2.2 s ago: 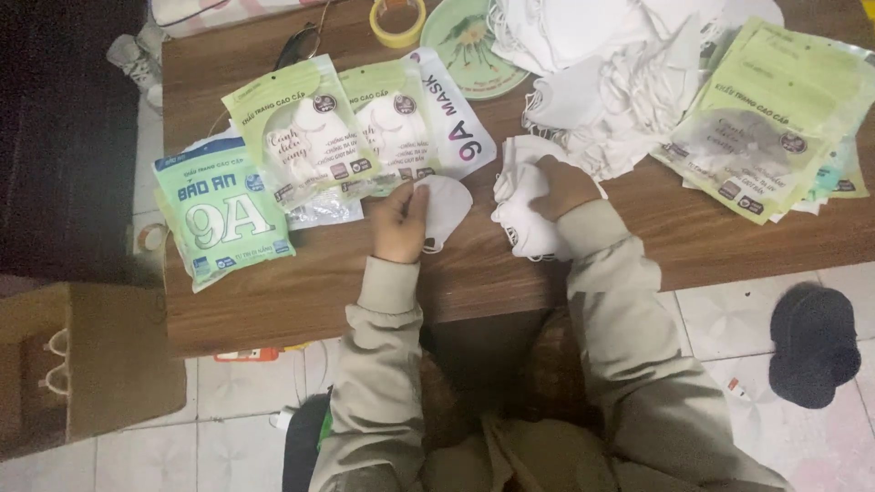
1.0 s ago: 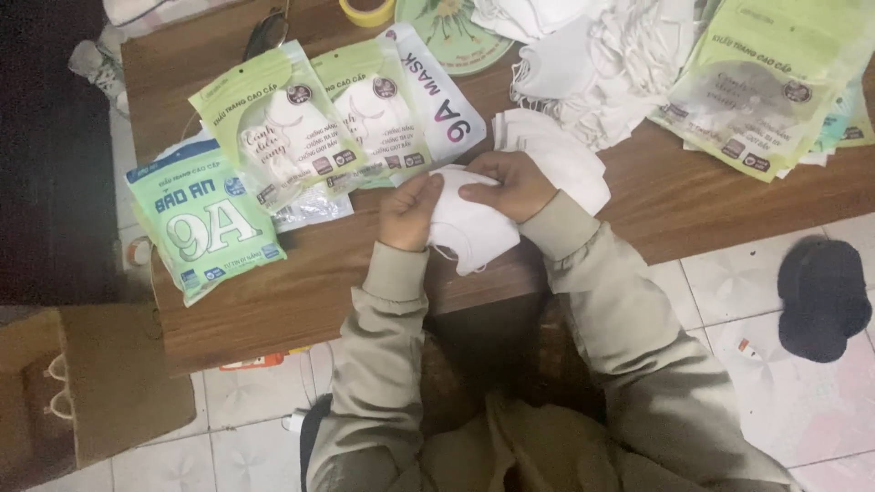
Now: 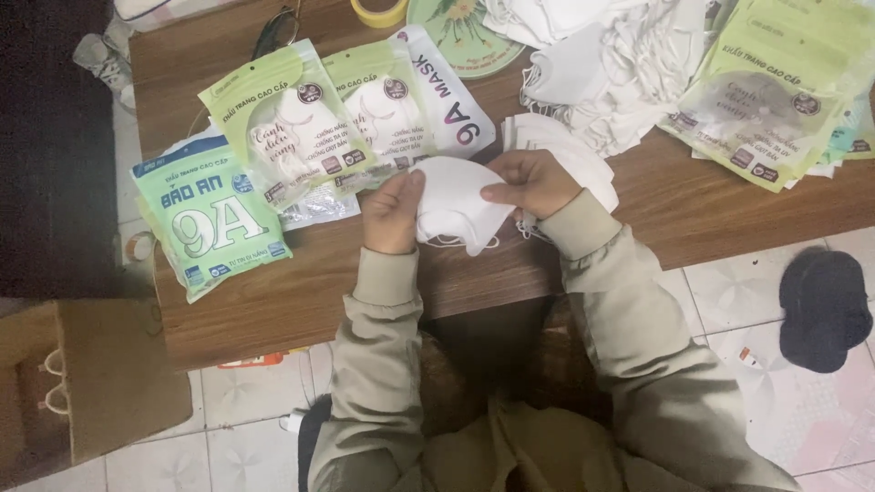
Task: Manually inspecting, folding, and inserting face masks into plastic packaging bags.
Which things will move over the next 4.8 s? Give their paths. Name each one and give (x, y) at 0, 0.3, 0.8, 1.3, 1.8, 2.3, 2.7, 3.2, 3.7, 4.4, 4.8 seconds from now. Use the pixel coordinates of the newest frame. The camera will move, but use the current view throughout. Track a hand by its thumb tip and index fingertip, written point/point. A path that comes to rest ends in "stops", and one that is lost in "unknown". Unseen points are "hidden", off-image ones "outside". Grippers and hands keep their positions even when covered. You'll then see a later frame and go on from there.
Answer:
stack of white face masks: (457, 201) (460, 203) (461, 206) (459, 195) (450, 193) (461, 212) (485, 225) (473, 211) (446, 189) (471, 209) (473, 213)
white face mask: hidden hidden hidden (540, 180) (541, 170) (501, 216) (496, 228) (481, 214) (502, 171) hidden hidden
left hand: (416, 176)/(421, 173) (420, 178)/(426, 179) (434, 185)/(420, 152) (423, 182)/(428, 163) (429, 180)/(430, 165) (458, 188)/(461, 179) (457, 192)/(461, 187) (429, 178)/(426, 179) (406, 173)/(405, 175) (436, 182)/(438, 183) (451, 193)/(440, 154)
right hand: (483, 195)/(486, 177) (474, 191)/(482, 164) (478, 185)/(479, 164) (543, 201)/(563, 153) (546, 161)/(550, 140) (500, 196)/(501, 173) (491, 204)/(488, 179) (481, 208)/(482, 170) (527, 173)/(531, 147) (475, 187)/(481, 153) (482, 194)/(484, 164)

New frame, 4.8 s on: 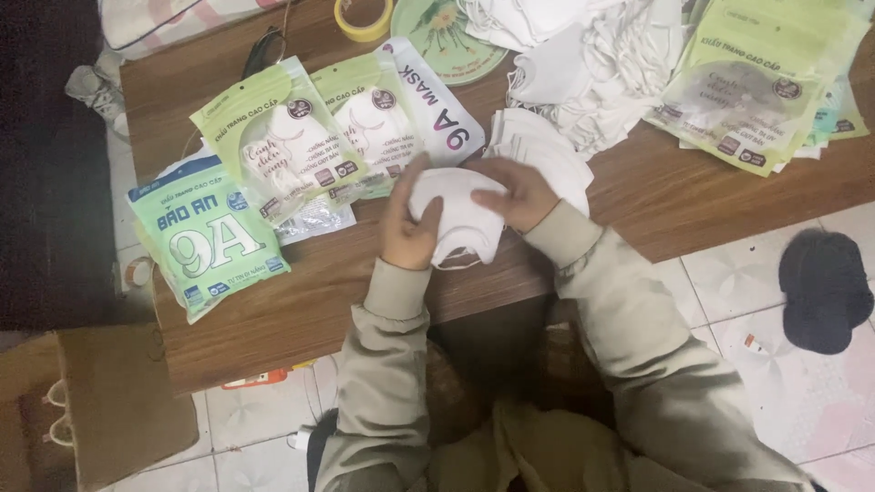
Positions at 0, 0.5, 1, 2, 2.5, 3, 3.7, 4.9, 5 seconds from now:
stack of white face masks: (461, 215) (438, 201) (430, 200) (452, 208) (441, 207) (465, 221) (449, 209) (444, 211) (450, 215)
white face mask: hidden hidden hidden (524, 173) (528, 168) (486, 224) hidden hidden hidden
white face mask: hidden hidden hidden hidden hidden hidden (522, 173) (500, 203) (491, 212)
left hand: (438, 196)/(423, 158) (408, 192)/(417, 176) (423, 190)/(420, 178) (426, 189)/(431, 185) (424, 190)/(425, 186) (450, 195)/(455, 196) (428, 190)/(429, 186) (439, 192)/(429, 190) (442, 189)/(436, 191)
right hand: (467, 195)/(468, 165) (534, 186)/(546, 148) (520, 187)/(531, 157) (530, 179)/(541, 138) (530, 148)/(532, 138) (478, 192)/(481, 181) (528, 174)/(538, 139) (498, 177)/(500, 163) (487, 185)/(490, 171)

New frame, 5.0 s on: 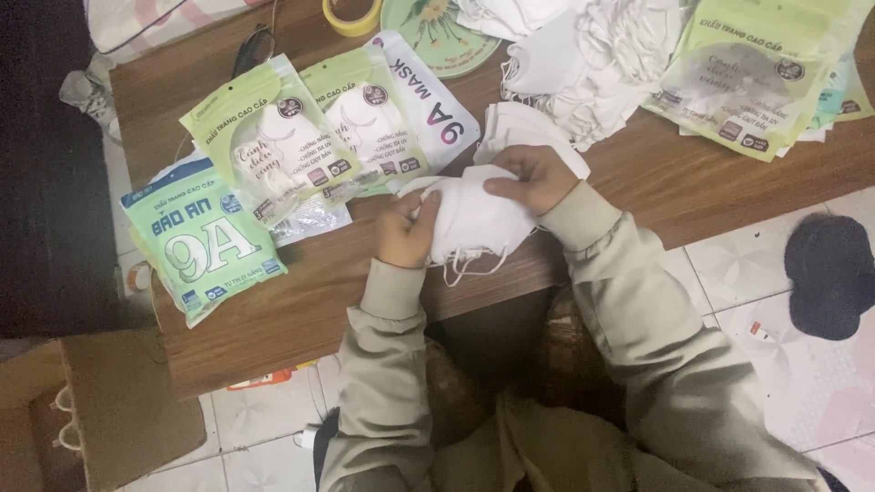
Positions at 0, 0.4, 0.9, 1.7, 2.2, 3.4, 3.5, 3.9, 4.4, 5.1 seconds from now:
stack of white face masks: (448, 216) (475, 228) (458, 217) (443, 208) (464, 226) (455, 218) (456, 218) (469, 231) (445, 210) (459, 222)
white face mask: hidden hidden (514, 167) (512, 169) (485, 223) hidden hidden hidden hidden hidden
white face mask: hidden hidden hidden hidden hidden (519, 171) (519, 171) (523, 173) (515, 183) (466, 220)
left hand: (440, 190)/(434, 192) (457, 197)/(463, 200) (437, 191)/(436, 191) (427, 190)/(425, 184) (448, 198)/(451, 198) (434, 194)/(429, 191) (438, 195)/(433, 193) (448, 202)/(452, 201) (423, 188)/(428, 183) (442, 197)/(446, 186)
right hand: (485, 186)/(488, 172) (468, 201)/(470, 189) (514, 167)/(520, 139) (516, 149)/(520, 135) (475, 188)/(478, 177) (521, 178)/(540, 129) (522, 176)/(542, 129) (536, 159)/(536, 140) (513, 160)/(522, 150) (457, 202)/(468, 174)

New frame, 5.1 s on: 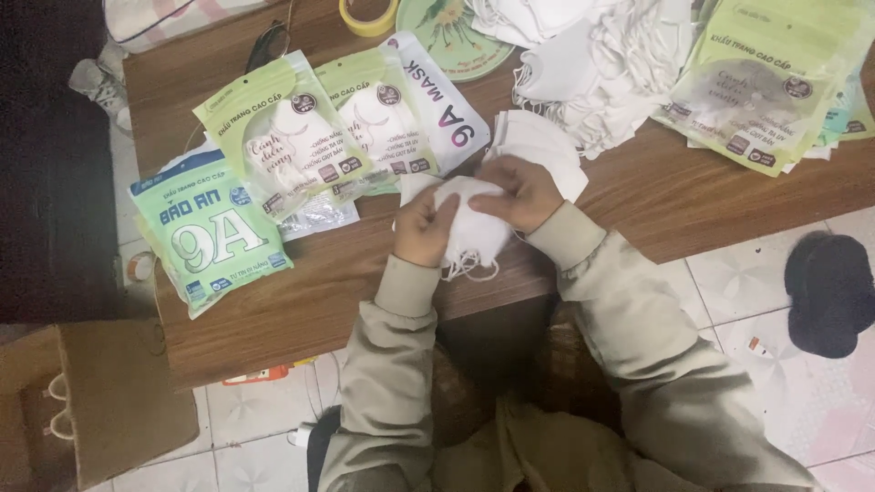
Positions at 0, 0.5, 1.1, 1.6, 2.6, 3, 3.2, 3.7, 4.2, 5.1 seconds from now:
stack of white face masks: (469, 223) (473, 218) (459, 203) (456, 205) (468, 210) stops
left hand: (453, 198)/(457, 187) (448, 203)/(460, 188) (435, 194)/(440, 175) (438, 190)/(433, 173) (443, 192)/(446, 188) (444, 193)/(445, 188) (445, 192)/(447, 187) (441, 192)/(445, 186) stops
right hand: (468, 204)/(479, 176) (472, 202)/(478, 173) (532, 186)/(546, 145) (540, 152)/(537, 140) (524, 178)/(539, 137) (525, 187)/(540, 148) (527, 184)/(537, 147) (536, 154)/(533, 141) (536, 167)/(540, 136) (525, 176)/(546, 155)

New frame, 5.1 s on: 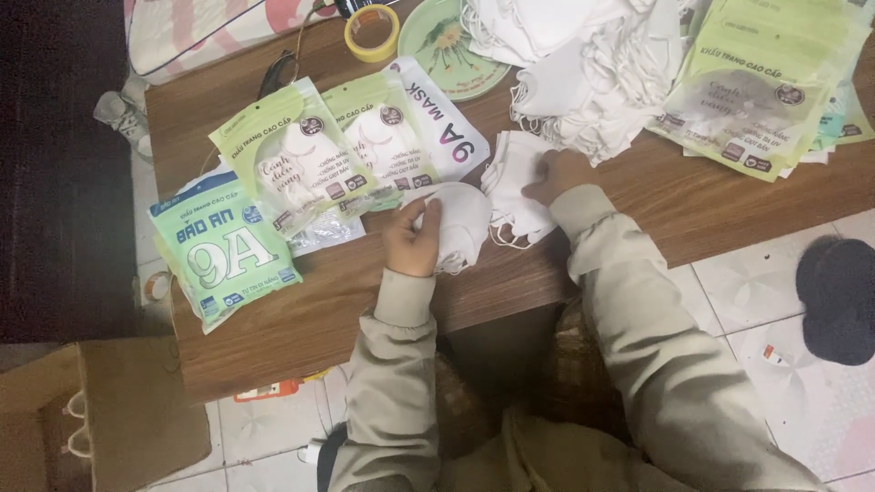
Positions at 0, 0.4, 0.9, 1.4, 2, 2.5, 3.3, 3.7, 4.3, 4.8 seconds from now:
stack of white face masks: (459, 223) (459, 225) (454, 233) (459, 232) (450, 228) (447, 227) (394, 205) (394, 206) (415, 209) (420, 213)
white face mask: (518, 189) (517, 190) (518, 188) (521, 189) (475, 240) hidden hidden hidden hidden hidden
bundle of white face masks: hidden hidden hidden hidden hidden hidden (382, 249) (410, 262) (453, 192) (460, 172)
left hand: (436, 205)/(437, 200) (434, 207)/(436, 203) (433, 214)/(434, 213) (430, 209)/(428, 201) (438, 212)/(444, 211) (430, 208)/(432, 199) (340, 200)/(348, 194) (340, 199)/(348, 194) (359, 198)/(370, 193) (374, 197)/(380, 191)
right hand: (522, 191)/(542, 170) (529, 190)/(541, 168) (527, 189)/(537, 154) (520, 174)/(522, 162) (471, 216)/(472, 210) (458, 219)/(463, 212) (439, 201)/(448, 178) (432, 250)/(439, 216) (543, 166)/(543, 121) (538, 164)/(535, 127)

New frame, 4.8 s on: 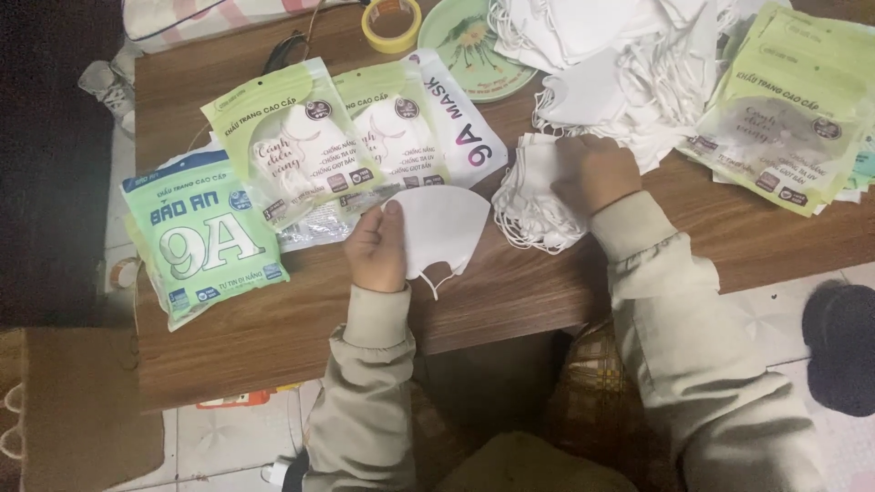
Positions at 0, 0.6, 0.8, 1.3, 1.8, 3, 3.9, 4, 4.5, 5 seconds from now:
stack of white face masks: (439, 227) (434, 221) (435, 229) (472, 253) (458, 236) (452, 234) (471, 251) (470, 250) (466, 239) (461, 240)
white face mask: (547, 180) (530, 192) (493, 236) (479, 256) hidden hidden hidden hidden hidden hidden
white face mask: hidden hidden hidden hidden (545, 188) (492, 227) (477, 251) hidden hidden hidden
left hand: (391, 204)/(397, 199) (398, 205)/(402, 198) (418, 211)/(423, 206) (445, 218)/(449, 213) (426, 216)/(430, 207) (435, 218)/(437, 207) (443, 220)/(447, 216) (437, 220)/(443, 216) (437, 224)/(433, 204) (435, 224)/(409, 182)
right hand: (559, 187)/(559, 148) (531, 166)/(540, 150) (492, 205)/(494, 196) (469, 228)/(472, 219) (544, 194)/(557, 151) (488, 213)/(488, 202) (476, 220)/(473, 206) (466, 228)/(470, 187) (524, 180)/(522, 164) (546, 204)/(555, 158)

